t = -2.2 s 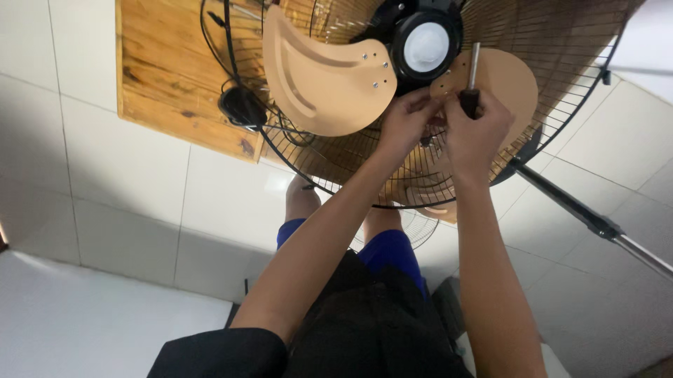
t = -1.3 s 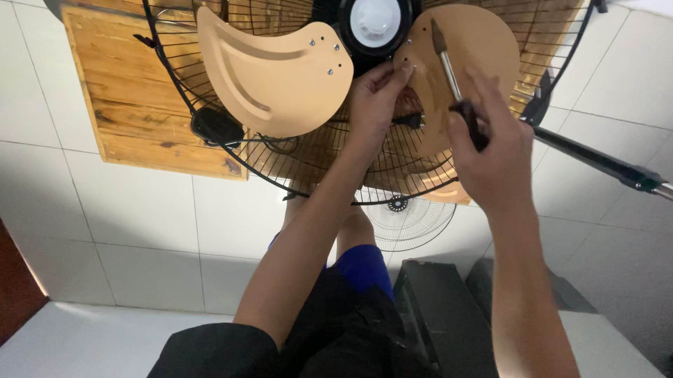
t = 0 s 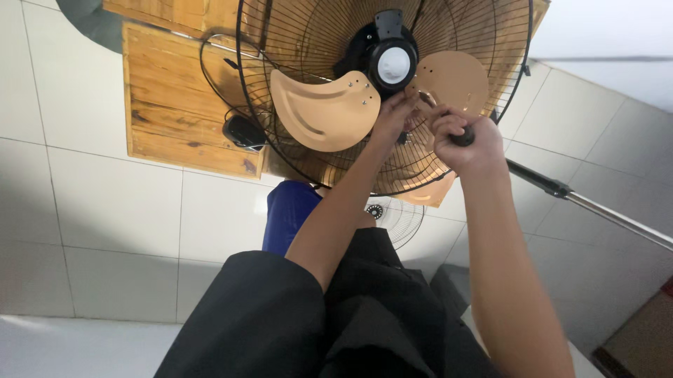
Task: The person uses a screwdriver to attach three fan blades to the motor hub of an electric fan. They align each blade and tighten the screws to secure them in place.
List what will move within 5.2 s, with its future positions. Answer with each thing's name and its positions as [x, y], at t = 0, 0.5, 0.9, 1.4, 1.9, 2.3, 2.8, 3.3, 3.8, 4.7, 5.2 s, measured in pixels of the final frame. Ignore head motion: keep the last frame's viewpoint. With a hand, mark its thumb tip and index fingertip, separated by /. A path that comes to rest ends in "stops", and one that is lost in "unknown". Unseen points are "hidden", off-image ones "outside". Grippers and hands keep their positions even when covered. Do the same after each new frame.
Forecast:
black-handled screwdriver: [444, 119] [433, 116] [436, 116] [438, 116] [438, 113] [436, 113] [439, 116] [431, 120] [447, 140] stops
tan fan blade: [452, 88] [454, 87] [456, 87] [453, 89] [453, 90] [451, 88] [450, 92] [441, 93] [422, 98] [477, 105] [477, 105]
left hand: [413, 98]/[417, 97] [415, 95]/[417, 92] [416, 95]/[419, 94] [415, 94]/[418, 93] [416, 94]/[419, 94] [412, 93]/[418, 95] [412, 97]/[413, 95] [405, 99]/[406, 98] [403, 100]/[398, 101] [472, 192]/[469, 185] [450, 191]/[447, 183]
right hand: [453, 104]/[442, 103] [429, 143]/[445, 121] [439, 127]/[451, 125] [446, 117]/[443, 131] [446, 133]/[456, 124] [441, 112]/[434, 133] [452, 143]/[460, 131] [429, 115]/[433, 122] [454, 135]/[443, 149] [449, 147]/[453, 142] [449, 145]/[453, 140]

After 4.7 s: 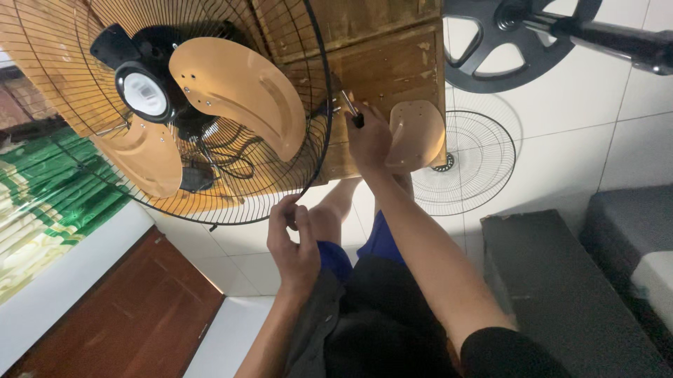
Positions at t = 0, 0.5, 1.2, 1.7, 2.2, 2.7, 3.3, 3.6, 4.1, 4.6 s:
black-handled screwdriver: [351, 107] [351, 105] [289, 89] [155, 78] [156, 69] [160, 62] [159, 56] [157, 57] [150, 132] [177, 127]
tan fan blade: [244, 92] [244, 92] [247, 104] [216, 59] [221, 60] [222, 59] [224, 69] [224, 69] [251, 72] [250, 73]
left hand: [301, 209]/[297, 198] [285, 211]/[282, 200] [203, 105]/[214, 94] [202, 83]/[212, 70] [207, 80]/[216, 68] [206, 80]/[220, 69] [212, 84]/[224, 78] [214, 86]/[228, 80] [202, 85]/[221, 74] [201, 88]/[220, 75]
right hand: [347, 115]/[354, 104] [353, 109]/[357, 99] [259, 105]/[261, 96] [151, 90]/[151, 81] [156, 75]/[156, 70] [159, 73]/[161, 69] [159, 75]/[163, 74] [156, 76]/[162, 73] [156, 149]/[149, 120] [182, 147]/[182, 119]

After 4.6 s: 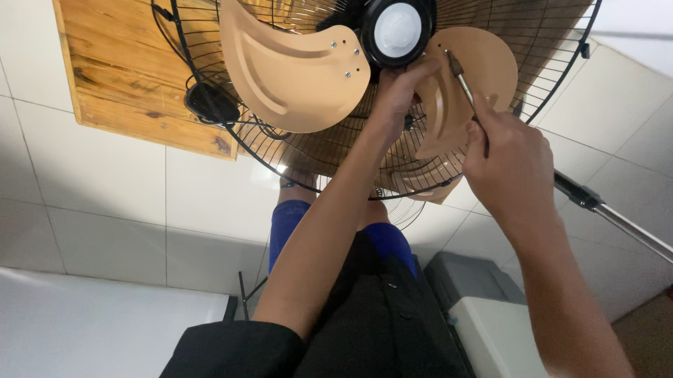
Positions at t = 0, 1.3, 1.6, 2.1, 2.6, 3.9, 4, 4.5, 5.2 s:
black-handled screwdriver: [472, 105] [468, 93] [450, 97] [458, 91] [462, 110] [463, 101] [464, 99] [459, 108] [456, 103]
tan fan blade: [470, 79] [471, 75] [467, 83] [457, 88] [454, 89] [444, 95] [446, 93] [450, 93] [457, 81]
left hand: [434, 64]/[434, 59] [427, 69]/[432, 64] [432, 73]/[434, 65] [430, 70]/[432, 62] [424, 70]/[425, 65] [416, 77]/[419, 71] [417, 77]/[421, 73] [424, 77]/[424, 72] [424, 73]/[426, 68]
right hand: [473, 128]/[478, 100] [509, 63]/[467, 74] [452, 133]/[488, 92] [460, 117]/[504, 73] [469, 146]/[485, 127] [480, 142]/[502, 117] [475, 143]/[493, 118] [471, 133]/[487, 90] [462, 136]/[473, 130]

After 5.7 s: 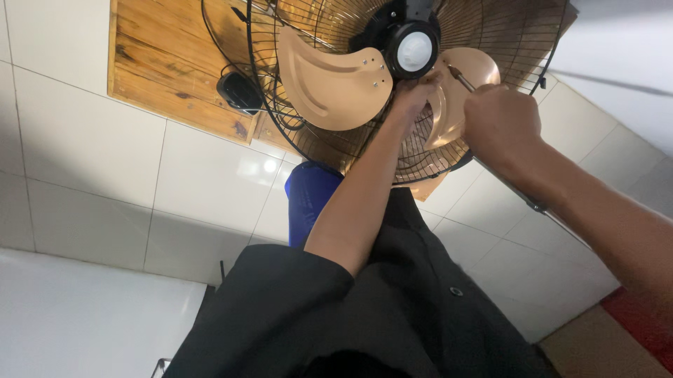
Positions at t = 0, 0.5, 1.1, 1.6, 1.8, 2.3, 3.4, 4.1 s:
black-handled screwdriver: [471, 89] [486, 92] [484, 94] [475, 98] [475, 100] [485, 95] [468, 99] [478, 87]
tan fan blade: [461, 88] [465, 92] [464, 93] [460, 93] [457, 97] [452, 107] [461, 89] [460, 89]
right hand: [475, 122]/[485, 116] [500, 86]/[492, 94] [487, 114]/[508, 115] [486, 99]/[481, 107] [483, 125]/[492, 108] [468, 115]/[487, 94] [466, 110]/[478, 115] [480, 108]/[495, 114]

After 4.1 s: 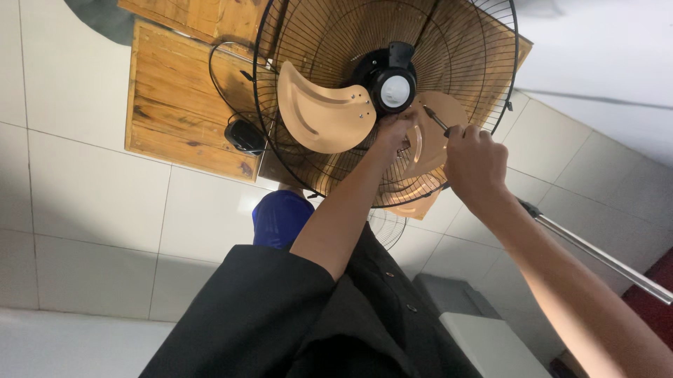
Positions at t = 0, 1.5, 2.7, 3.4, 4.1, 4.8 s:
black-handled screwdriver: [446, 130] [446, 121] [449, 131] [480, 150] [483, 121] [492, 121]
tan fan blade: [435, 128] [436, 133] [429, 142] [433, 126] [456, 142] [465, 141]
left hand: [415, 117]/[416, 115] [418, 117]/[417, 119] [415, 124]/[417, 122] [403, 128]/[400, 126] [448, 120]/[450, 115] [451, 111]/[474, 92]
right hand: [449, 147]/[463, 150] [449, 121]/[454, 137] [452, 142]/[463, 153] [494, 154]/[477, 163] [474, 133]/[478, 139] [485, 133]/[485, 132]

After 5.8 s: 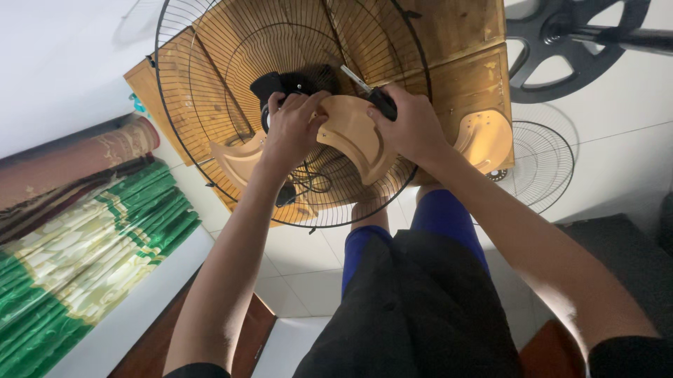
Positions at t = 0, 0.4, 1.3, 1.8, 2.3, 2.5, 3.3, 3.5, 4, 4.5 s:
black-handled screwdriver: [367, 90] [371, 157] [372, 138] [370, 117] [375, 123] [398, 129] [508, 130] [514, 134] [489, 147] [349, 135]
tan fan blade: [241, 162] [241, 162] [241, 162] [241, 162] [241, 162] [241, 162] [236, 150] [213, 117] [229, 104] [234, 114]
tan fan blade: [355, 130] [341, 143] [347, 154] [345, 154] [341, 157] [341, 156] [275, 52] [324, 44] [332, 53] [314, 53]
tan fan blade: [483, 141] [483, 141] [483, 141] [483, 141] [483, 141] [483, 141] [476, 138] [479, 148] [440, 170] [350, 160]
black fan hub with white cap: [276, 111] [276, 111] [276, 111] [276, 111] [276, 111] [276, 111] [285, 118] [281, 122] [297, 116] [302, 111]
left hand: [322, 119]/[325, 95] [306, 133]/[316, 100] [329, 143]/[329, 102] [322, 143]/[329, 103] [324, 141]/[334, 107] [321, 143]/[334, 105] [295, 217]/[283, 186] [267, 191]/[249, 166] [302, 149]/[309, 141] [310, 146]/[316, 138]
right hand: [369, 111]/[381, 98] [379, 175]/[379, 147] [378, 158]/[378, 138] [375, 135]/[375, 117] [378, 138]/[379, 119] [401, 143]/[406, 122] [476, 135]/[513, 136] [483, 140]/[517, 142] [466, 170]/[471, 162] [342, 153]/[362, 153]

